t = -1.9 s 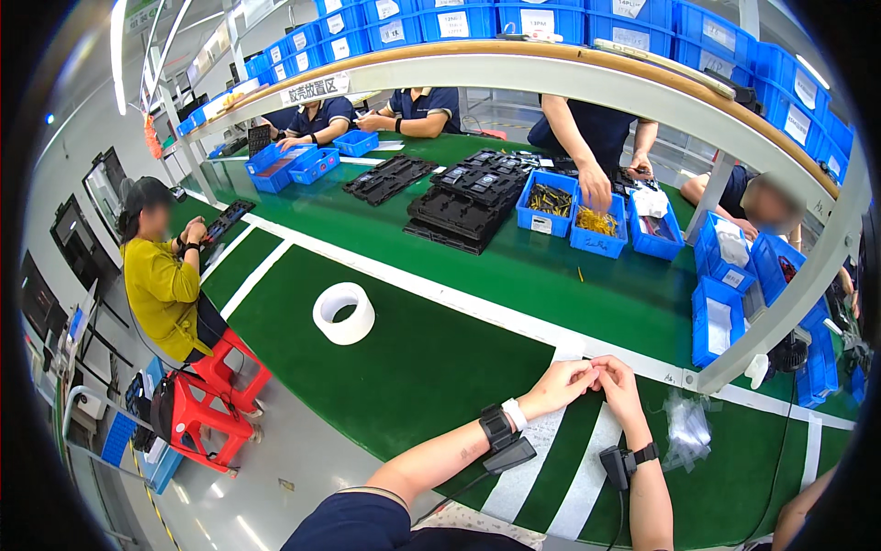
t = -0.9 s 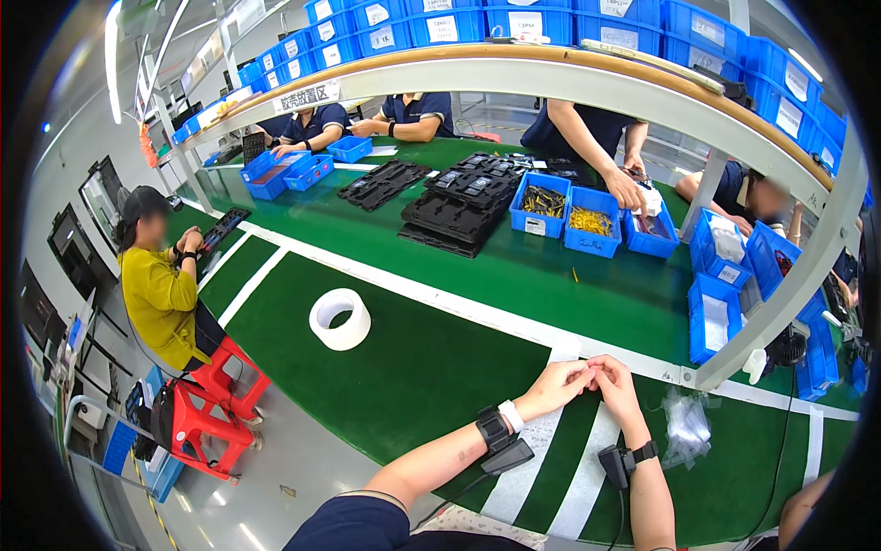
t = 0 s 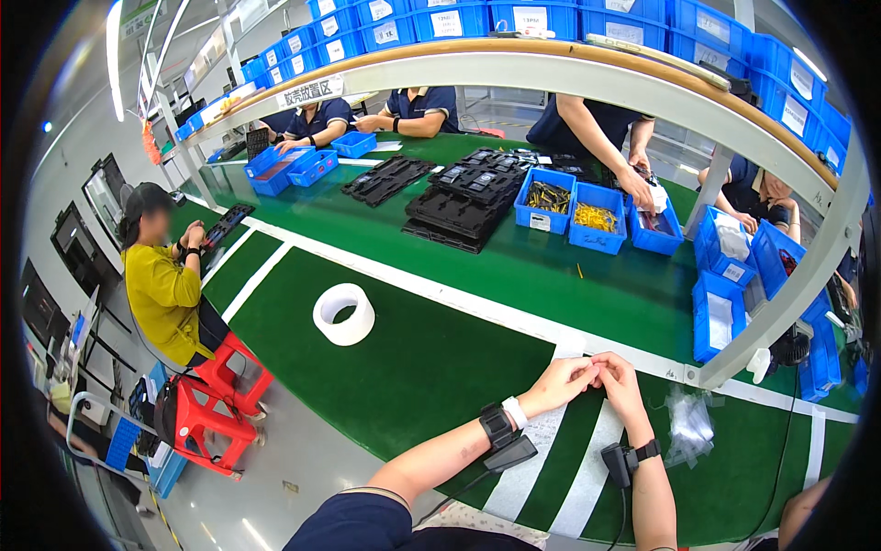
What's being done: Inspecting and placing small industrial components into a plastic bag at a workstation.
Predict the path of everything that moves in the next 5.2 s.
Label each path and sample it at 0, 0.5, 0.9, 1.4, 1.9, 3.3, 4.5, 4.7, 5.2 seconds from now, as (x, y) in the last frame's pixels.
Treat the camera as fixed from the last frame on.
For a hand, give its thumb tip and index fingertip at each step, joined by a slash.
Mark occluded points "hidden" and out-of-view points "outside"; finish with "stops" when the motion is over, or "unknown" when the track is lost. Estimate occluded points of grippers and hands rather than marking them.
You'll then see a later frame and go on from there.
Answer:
right hand: (595, 367)/(590, 362) (602, 366)/(596, 361) (611, 354)/(604, 354) (614, 354)/(607, 354) (603, 365)/(597, 361) (586, 366)/(578, 362) stops

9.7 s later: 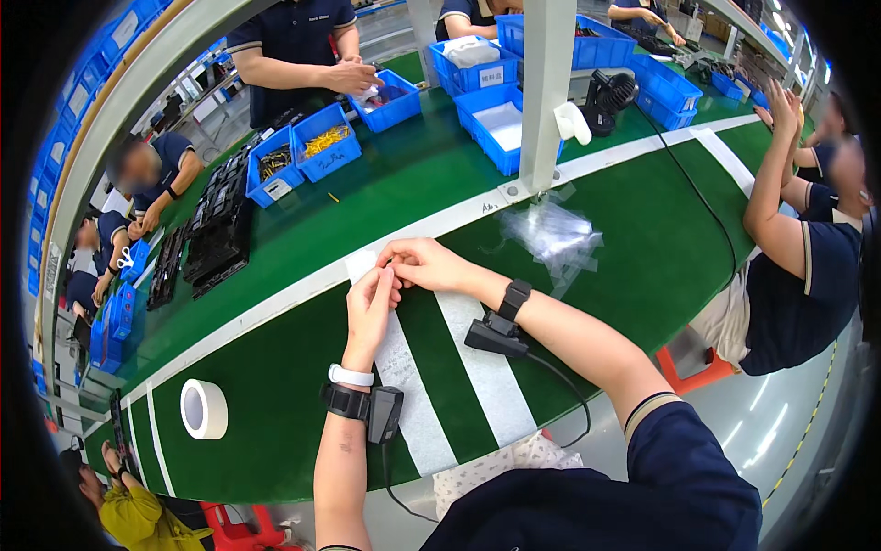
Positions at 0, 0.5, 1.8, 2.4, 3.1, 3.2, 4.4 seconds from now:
right hand: (389, 268)/(380, 267) (391, 269)/(383, 269) (538, 190)/(533, 173) (539, 198)/(539, 174) (540, 196)/(544, 183) (540, 196)/(545, 184) (526, 208)/(523, 174)

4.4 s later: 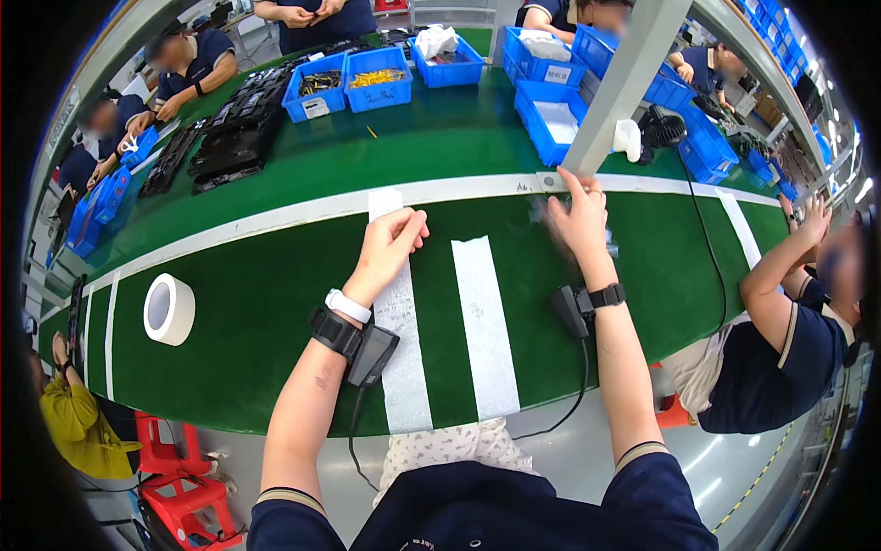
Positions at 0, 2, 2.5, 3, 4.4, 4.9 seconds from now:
right hand: (555, 202)/(562, 170) (539, 222)/(538, 215) (546, 223)/(542, 211) (592, 197)/(599, 186) (577, 195)/(582, 190) (570, 200)/(577, 197)

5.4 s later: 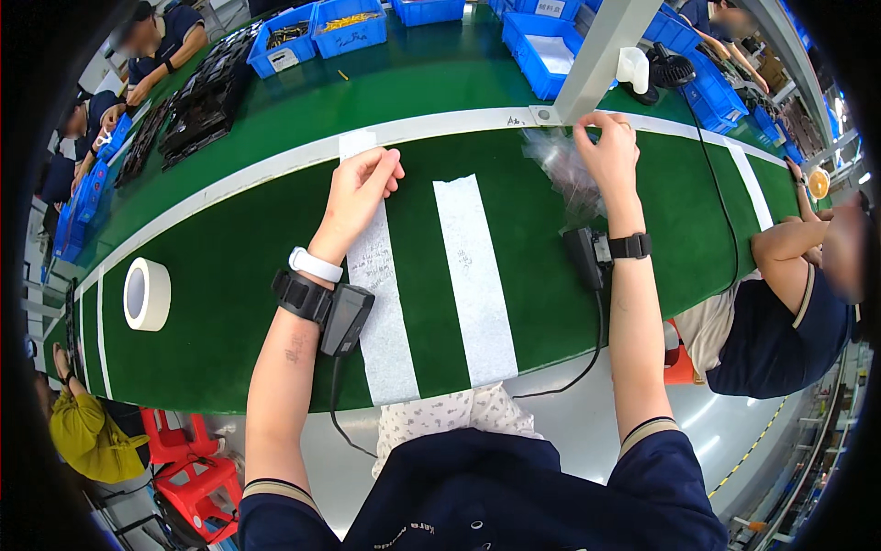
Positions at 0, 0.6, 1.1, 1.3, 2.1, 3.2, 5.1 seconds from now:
strip of clear tape: (575, 128) (519, 148) (510, 154) (507, 151) (500, 161) (501, 146) (504, 147)
right hand: (575, 131)/(583, 124) (542, 139)/(543, 132) (536, 150)/(535, 141) (530, 146)/(528, 137) (526, 161)/(518, 141) (534, 156)/(524, 142) (528, 154)/(529, 145)

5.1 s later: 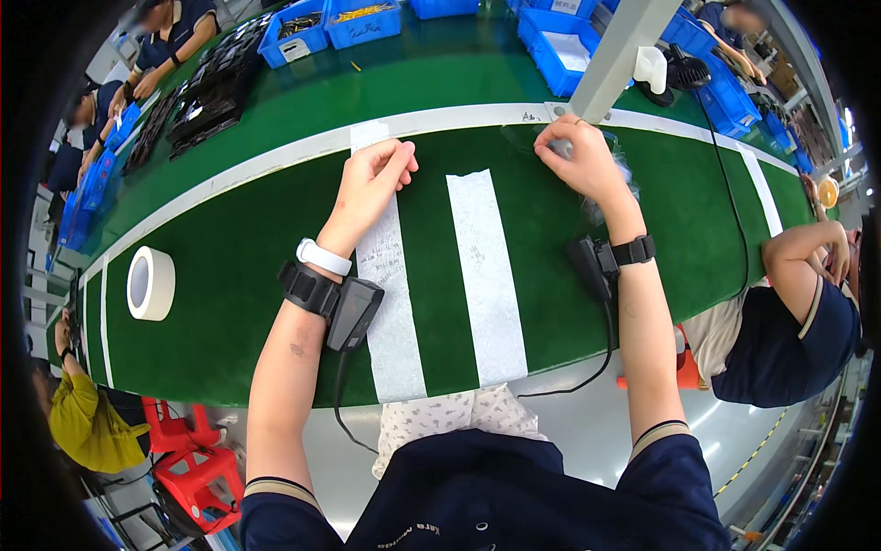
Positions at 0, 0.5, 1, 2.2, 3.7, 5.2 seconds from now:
strip of clear tape: (518, 139) (503, 147) (503, 154) (506, 150) (510, 144) hidden

